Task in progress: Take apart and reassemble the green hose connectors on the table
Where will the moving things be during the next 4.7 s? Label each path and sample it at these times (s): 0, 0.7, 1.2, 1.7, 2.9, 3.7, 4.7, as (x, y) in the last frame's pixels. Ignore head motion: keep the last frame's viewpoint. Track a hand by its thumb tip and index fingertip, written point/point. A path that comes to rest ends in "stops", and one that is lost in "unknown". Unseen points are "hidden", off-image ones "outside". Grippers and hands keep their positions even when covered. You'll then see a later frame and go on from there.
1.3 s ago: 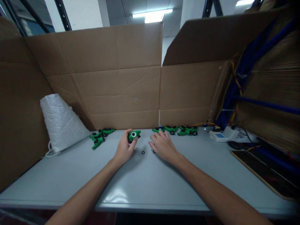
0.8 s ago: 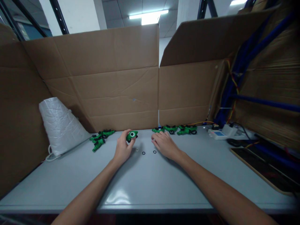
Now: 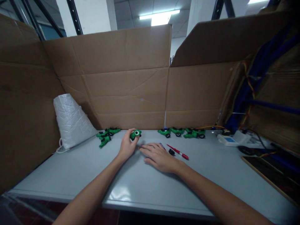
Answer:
small white washer: (143, 149) (145, 149) (146, 149) (147, 149) hidden hidden (154, 147)
right hand: (145, 161)/(138, 149) (145, 162)/(141, 150) (148, 157)/(146, 151) (148, 156)/(148, 153) (145, 162)/(141, 155) (153, 148)/(153, 150) (169, 140)/(169, 141)

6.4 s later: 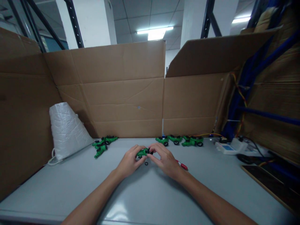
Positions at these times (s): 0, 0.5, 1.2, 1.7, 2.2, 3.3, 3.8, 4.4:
right hand: (150, 154)/(150, 154) (150, 155)/(145, 150) (148, 157)/(147, 153) (148, 157)/(148, 153) (149, 158)/(148, 154) (149, 159)/(148, 153) (148, 158)/(150, 156) (148, 153)/(151, 158)

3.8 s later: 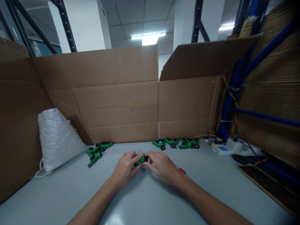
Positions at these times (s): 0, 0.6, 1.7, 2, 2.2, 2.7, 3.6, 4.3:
right hand: (145, 164)/(147, 162) (145, 159)/(149, 165) (146, 163)/(149, 165) (146, 160)/(149, 166) (146, 165)/(148, 162) (146, 164)/(149, 167) (146, 164)/(148, 161) (150, 156)/(150, 158)

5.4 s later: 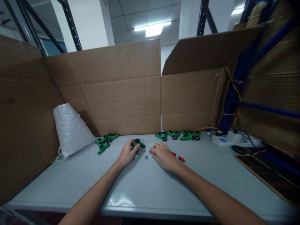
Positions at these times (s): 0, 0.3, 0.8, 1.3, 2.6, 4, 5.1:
green hose connector: (138, 144) (138, 145) (138, 145) (138, 148) (138, 148) (139, 149) (143, 152)
black threaded cap: (137, 141) (137, 141) (139, 142) (142, 146) (142, 147) (143, 147) (146, 152)
left hand: (139, 145)/(139, 143) (139, 144)/(138, 141) (141, 146)/(138, 142) (142, 151)/(140, 144) (143, 152)/(142, 141) (143, 154)/(141, 143) (148, 156)/(147, 150)
right hand: (152, 154)/(151, 155) (153, 155)/(152, 155) (153, 154)/(152, 155) (152, 151)/(150, 150) (150, 146)/(148, 146) (151, 147)/(150, 148) (149, 150)/(148, 152)

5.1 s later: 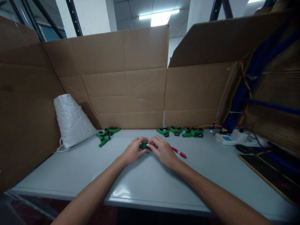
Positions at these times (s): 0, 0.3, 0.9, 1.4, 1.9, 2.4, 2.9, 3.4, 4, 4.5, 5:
left hand: (149, 151)/(149, 144) (150, 151)/(149, 145) (149, 157)/(147, 143) (147, 148)/(148, 145) (147, 148)/(150, 144) (147, 147)/(150, 145) (147, 149)/(150, 145) (147, 149)/(150, 143) (145, 148)/(148, 144) (147, 151)/(149, 145) (147, 151)/(148, 146)
right hand: (150, 145)/(149, 147) (151, 145)/(150, 146) (150, 147)/(149, 144) (150, 147)/(149, 144) (148, 148)/(145, 144) (149, 151)/(145, 145) (150, 151)/(146, 145) (150, 151)/(146, 145) stops

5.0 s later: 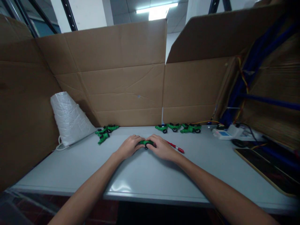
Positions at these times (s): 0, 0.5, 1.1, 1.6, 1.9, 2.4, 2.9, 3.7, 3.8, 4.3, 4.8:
green hose connector: (146, 143) (142, 135) (145, 135) (146, 138) (146, 137) (145, 137) (145, 137) (146, 137) (146, 136) (138, 135) hidden
black threaded cap: (147, 140) (146, 135) (148, 140) (149, 140) (149, 139) (150, 139) (150, 139) (151, 139) (151, 138) (137, 131) hidden
small white washer: (147, 138) (146, 135) hidden hidden hidden hidden hidden hidden hidden (137, 131) hidden
left hand: (145, 147)/(147, 142) (143, 138)/(141, 138) (145, 141)/(142, 135) (147, 143)/(149, 135) (147, 143)/(149, 135) (148, 143)/(150, 135) (148, 143)/(150, 135) (148, 143)/(150, 135) (148, 143)/(149, 134) (140, 136)/(137, 134) unknown
right hand: (148, 145)/(145, 144) (150, 139)/(150, 136) (148, 140)/(146, 139) (148, 139)/(146, 139) (148, 139)/(146, 140) (149, 140)/(147, 140) (149, 140)/(147, 140) (150, 138)/(146, 139) (151, 137)/(147, 137) (156, 144)/(157, 144) (154, 140)/(155, 142)

